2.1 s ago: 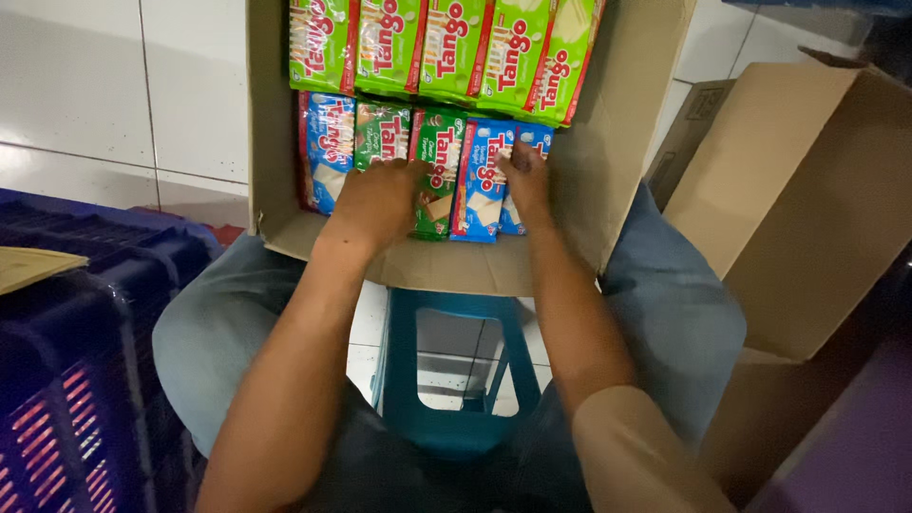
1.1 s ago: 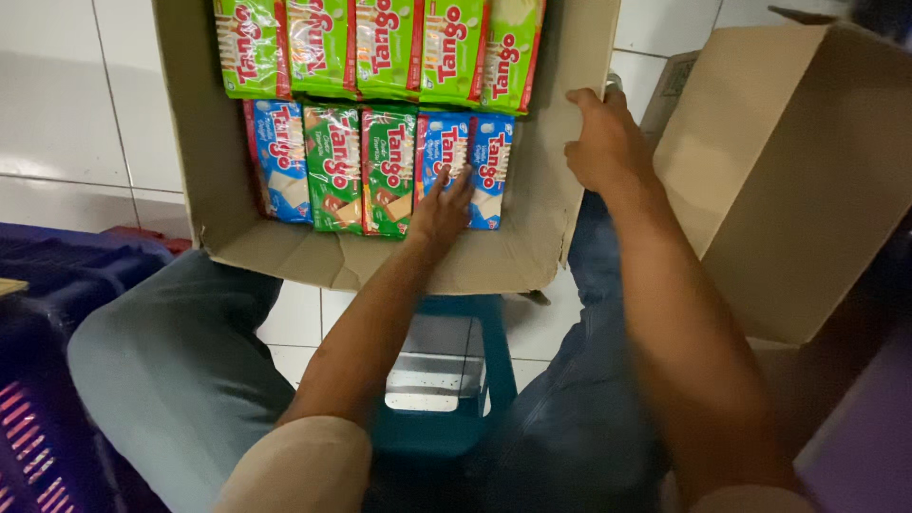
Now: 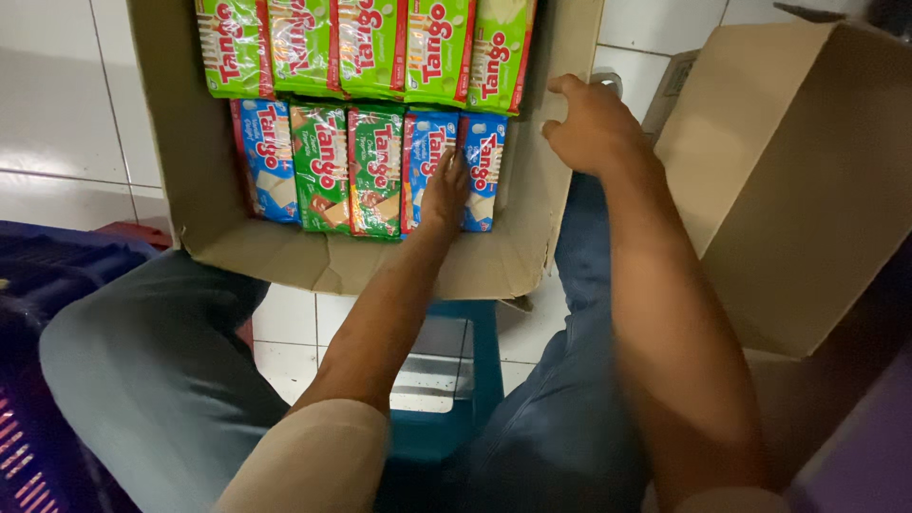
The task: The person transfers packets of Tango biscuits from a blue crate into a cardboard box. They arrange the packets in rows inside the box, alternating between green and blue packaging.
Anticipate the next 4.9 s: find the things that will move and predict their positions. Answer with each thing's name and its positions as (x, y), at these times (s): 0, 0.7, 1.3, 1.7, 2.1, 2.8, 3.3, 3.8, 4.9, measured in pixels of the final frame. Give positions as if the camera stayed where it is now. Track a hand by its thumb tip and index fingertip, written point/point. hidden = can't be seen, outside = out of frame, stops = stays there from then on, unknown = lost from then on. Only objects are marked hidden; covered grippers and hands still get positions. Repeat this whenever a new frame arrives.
left hand: (460, 233)/(476, 182) (431, 264)/(426, 222) (387, 281)/(376, 242) (391, 268)/(373, 229) (393, 252)/(370, 211) (417, 417)/(410, 413) (347, 497)/(316, 472) (338, 505)/(309, 439) (333, 497)/(313, 429)
right hand: (547, 132)/(554, 89) (473, 283)/(470, 228) (393, 336)/(373, 278) (390, 324)/(370, 264) (393, 316)/(375, 252) (626, 245)/(632, 230) (418, 378)/(420, 367) outside outside/(76, 489)

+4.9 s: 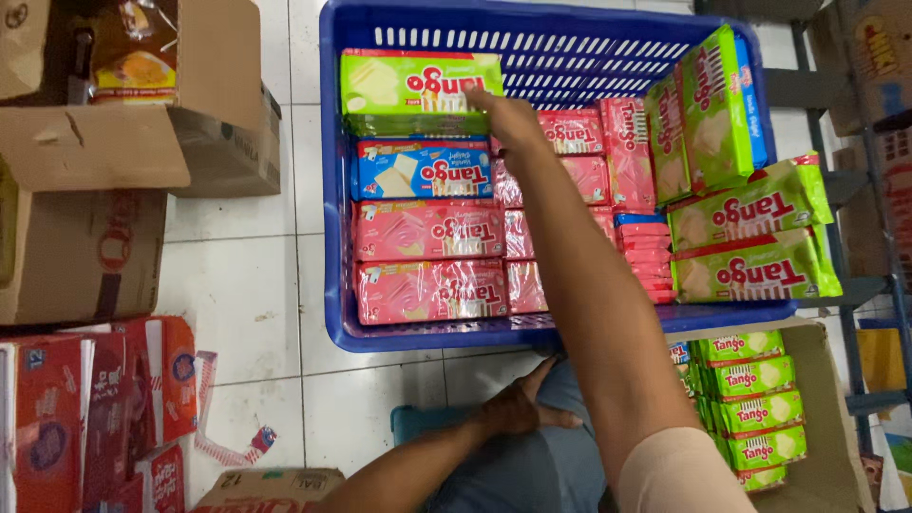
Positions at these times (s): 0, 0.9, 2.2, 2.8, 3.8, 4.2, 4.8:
stack of light green Tango wafer packets: (422, 90) (418, 101) (819, 409) outside outside outside (796, 509)
left hand: (577, 430)/(557, 361) (571, 428)/(571, 382) (582, 444)/(560, 375) (763, 482)/(780, 441) (734, 493)/(724, 465) (725, 493)/(714, 464) (732, 500)/(716, 470)
right hand: (469, 95)/(467, 115) (473, 102)/(479, 115) outside/(878, 499) outside outside outside outside

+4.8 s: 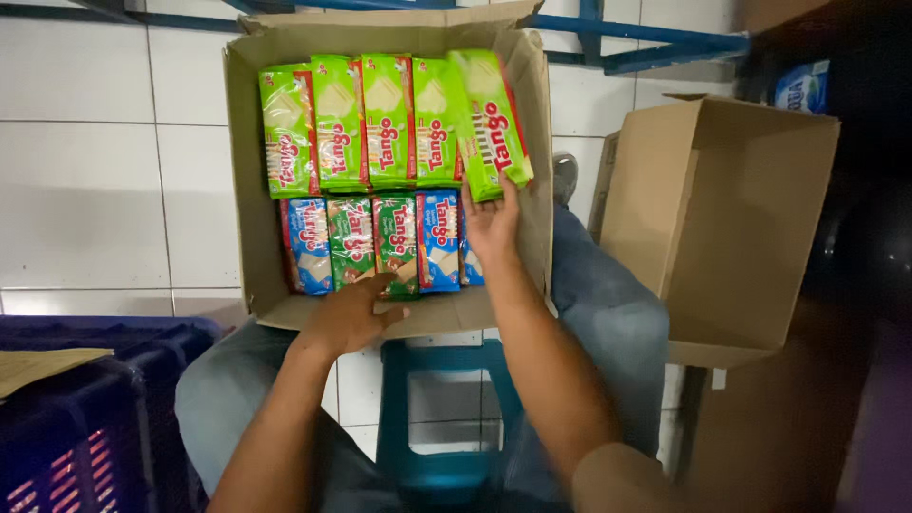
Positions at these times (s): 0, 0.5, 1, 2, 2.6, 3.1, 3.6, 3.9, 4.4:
stack of light green Tango wafer packets: (489, 124) (475, 123) (477, 118) (468, 131) (477, 115) (478, 124) stops
left hand: (407, 313)/(394, 284) (401, 324)/(394, 295) (506, 187)/(524, 163) (493, 204)/(493, 192) (518, 173)/(511, 131) (484, 140)/(453, 96) (457, 141)/(421, 97) (450, 142)/(414, 100) (514, 177)/(498, 123)
right hand: (506, 173)/(495, 178) (475, 177)/(505, 184) (548, 125)/(553, 103) (537, 175)/(546, 157) (535, 176)/(546, 155) (534, 181)/(542, 171) stops

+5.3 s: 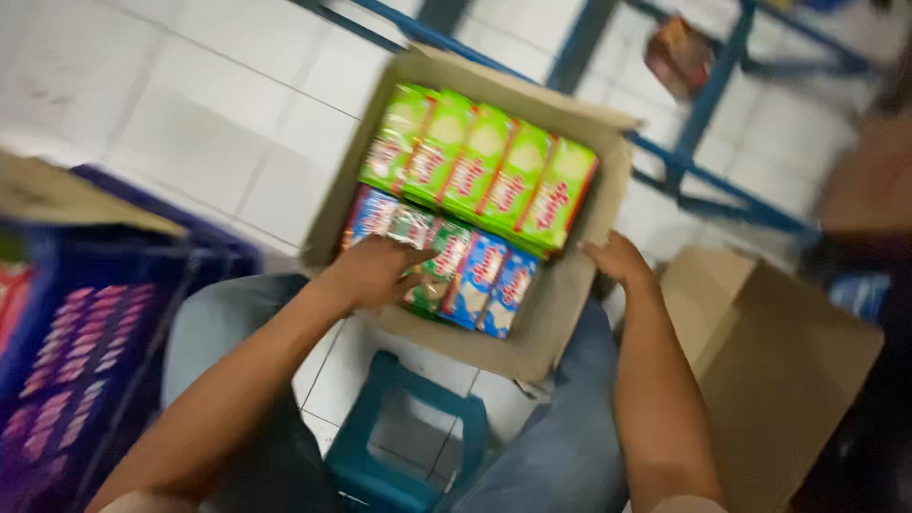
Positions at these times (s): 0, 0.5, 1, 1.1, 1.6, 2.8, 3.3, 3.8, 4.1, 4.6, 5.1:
stack of blue Tango wafer packets: hidden outside outside outside outside outside outside outside outside (528, 363) (539, 333)
left hand: (420, 286)/(435, 270) (102, 512)/(115, 502) outside outside outside outside outside outside (203, 489)/(224, 480) (227, 420)/(202, 387) (225, 419)/(206, 381)
right hand: (578, 254)/(606, 245) (534, 231)/(541, 226) (132, 416)/(152, 413) (35, 468)/(63, 458) outside outside outside outside (63, 407)/(73, 310) (576, 307)/(583, 300) (565, 294)/(574, 290)

